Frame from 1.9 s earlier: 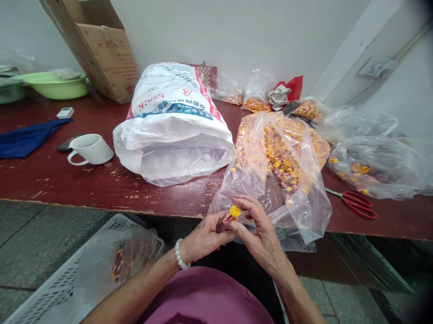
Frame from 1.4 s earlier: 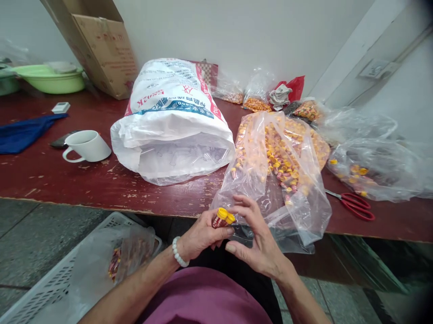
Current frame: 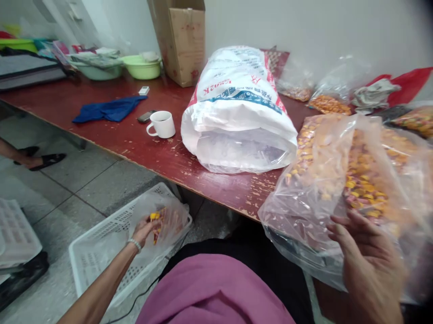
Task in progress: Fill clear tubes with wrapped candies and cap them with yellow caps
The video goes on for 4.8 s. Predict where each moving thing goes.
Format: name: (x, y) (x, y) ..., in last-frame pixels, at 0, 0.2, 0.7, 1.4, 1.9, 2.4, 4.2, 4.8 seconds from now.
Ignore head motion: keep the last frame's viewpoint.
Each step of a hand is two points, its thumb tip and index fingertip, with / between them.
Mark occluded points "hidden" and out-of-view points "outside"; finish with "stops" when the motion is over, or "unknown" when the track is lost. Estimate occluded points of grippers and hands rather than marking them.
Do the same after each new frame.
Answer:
large clear bag of candies: (352, 189) (352, 189) (352, 189) (352, 189) (352, 189) (352, 189) (357, 178) (362, 184)
wrapped candy with yellow cap: hidden hidden hidden hidden hidden (335, 219) (273, 162) (272, 160)
pair of clear plastic tubes: hidden hidden hidden (249, 169) (270, 205) (278, 215) hidden (267, 161)
left hand: (162, 218)/(158, 217) (164, 209)/(161, 204) (251, 158)/(252, 153) (253, 173)/(253, 164) (281, 207)/(279, 201) (294, 228)/(294, 218) (271, 163)/(272, 163) (272, 163)/(272, 161)
right hand: (332, 226)/(344, 212) (333, 213)/(337, 205) (300, 175)/(299, 168) (254, 172)/(253, 167) (341, 196)/(340, 195) (351, 223)/(346, 210) unknown

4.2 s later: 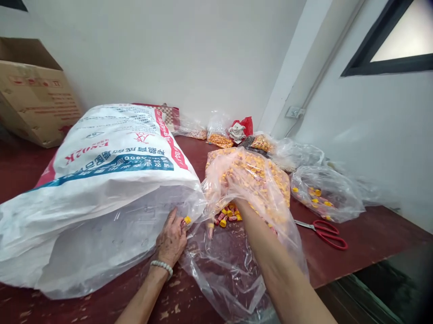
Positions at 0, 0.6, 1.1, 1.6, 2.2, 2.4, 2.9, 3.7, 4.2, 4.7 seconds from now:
large clear bag of candies: (245, 216) (246, 222) (252, 232) stops
wrapped candy with yellow cap: (186, 221) (184, 219) (141, 253) outside outside outside outside hidden hidden hidden
pair of clear plastic tubes: hidden (179, 223) (133, 264) outside outside outside hidden hidden hidden hidden
pair of clear plastic tubes: hidden hidden hidden hidden hidden hidden hidden hidden (112, 242) outside
left hand: (184, 224)/(186, 221) (184, 224)/(185, 219) (151, 260)/(146, 245) outside outside outside outside (86, 265)/(111, 252) (92, 256)/(101, 243) outside/(122, 302)

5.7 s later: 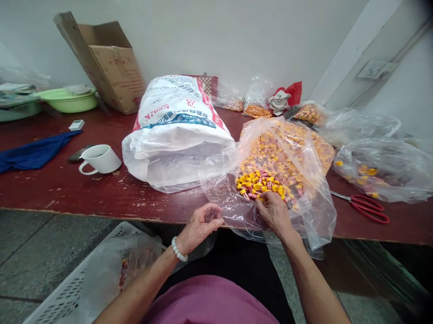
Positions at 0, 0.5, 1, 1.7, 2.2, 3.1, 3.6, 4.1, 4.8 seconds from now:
pair of clear plastic tubes: (212, 218) (221, 220) (211, 223) (214, 224) (212, 229) (107, 266) hidden hidden hidden
wrapped candy with yellow cap: (258, 196) (226, 214) (214, 215) (220, 221) (212, 220) (114, 260) hidden hidden hidden
wrapped candy with yellow cap: hidden hidden hidden (226, 213) (218, 223) hidden hidden hidden hidden
wrapped candy with yellow cap: hidden hidden hidden hidden hidden hidden hidden (252, 201) (211, 195)
left hand: (225, 220)/(223, 213) (231, 229)/(230, 224) (220, 223)/(222, 222) (226, 228)/(225, 223) (228, 232)/(226, 228) (115, 256)/(108, 251) (163, 163)/(173, 160) unknown
right hand: (258, 197)/(260, 198) (223, 229)/(227, 213) (229, 216)/(235, 200) (233, 213)/(226, 209) (210, 248)/(214, 217) (245, 204)/(249, 190) (253, 201)/(253, 199) (250, 200)/(250, 200) (216, 197)/(218, 192)

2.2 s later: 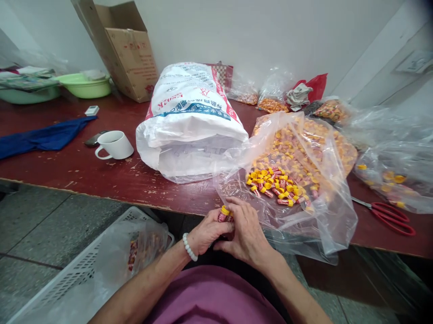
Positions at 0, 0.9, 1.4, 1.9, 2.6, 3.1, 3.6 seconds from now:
pair of clear plastic tubes: (223, 222) (120, 246) hidden hidden hidden hidden hidden
wrapped candy with yellow cap: (223, 213) (126, 242) hidden hidden hidden hidden hidden
clear plastic tube: hidden hidden hidden hidden (208, 196) (224, 214) (218, 206)
wrapped candy with yellow cap: hidden hidden hidden (263, 199) (225, 188) (223, 205) (223, 200)
left hand: (240, 228)/(237, 223) (127, 238)/(121, 233) (174, 153)/(184, 151) unknown
right hand: (219, 241)/(225, 211) (257, 200)/(262, 187) (265, 199)/(264, 196) (261, 198)/(261, 197) (231, 191)/(233, 186) (216, 221)/(221, 206) (253, 185)/(252, 183)

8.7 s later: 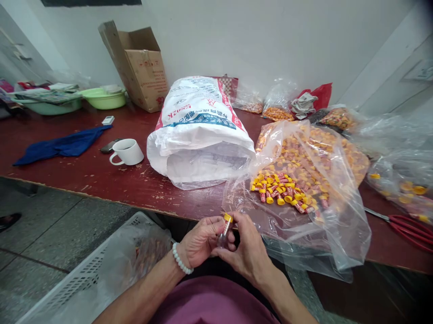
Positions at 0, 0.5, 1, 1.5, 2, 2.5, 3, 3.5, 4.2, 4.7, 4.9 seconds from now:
wrapped candy with yellow cap: (227, 222) (200, 164) (210, 184) (223, 212) (233, 218) (232, 210) (231, 217) (223, 225) (153, 221) (129, 258) hidden
clear plastic tube: (224, 234) (223, 228) (222, 222) (221, 216) (232, 230) (229, 225) (229, 235) (223, 242) hidden hidden hidden
wrapped candy with yellow cap: hidden hidden (282, 199) (248, 211) (246, 221) (243, 211) (239, 218) (233, 226) hidden hidden hidden
clear plastic tube: hidden hidden hidden (234, 215) (241, 234) (240, 227) (239, 237) (232, 243) hidden hidden hidden
left hand: (227, 223)/(231, 230) (203, 170)/(207, 170) unknown
right hand: (221, 246)/(228, 217) (271, 202)/(274, 190) (282, 200)/(279, 197) (255, 213)/(252, 204) (232, 253)/(246, 218) (230, 239)/(244, 203) (226, 250)/(233, 211) (219, 262)/(235, 210) unknown

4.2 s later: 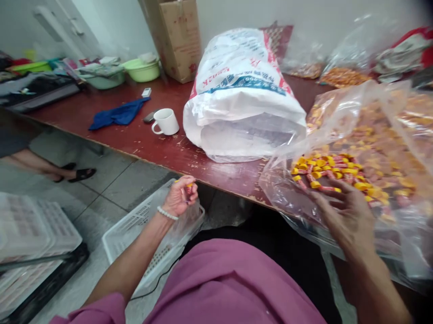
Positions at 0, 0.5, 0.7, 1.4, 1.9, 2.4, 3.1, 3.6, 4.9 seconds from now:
wrapped candy with yellow cap: (189, 184) (169, 212) hidden hidden hidden hidden hidden hidden hidden
wrapped candy with yellow cap: hidden hidden hidden (345, 204) (298, 189) (297, 187) (315, 192) (330, 194) (297, 205)
pair of clear plastic tubes: hidden hidden hidden hidden (251, 162) (261, 177) (271, 191) (279, 192) (286, 207)
left hand: (193, 181)/(194, 183) (169, 203)/(164, 203) (172, 184)/(170, 178) (242, 140)/(249, 138) (258, 166)/(252, 157) (266, 179)/(262, 169) (286, 191)/(283, 184) (296, 194)/(288, 189) (307, 222)/(304, 219)

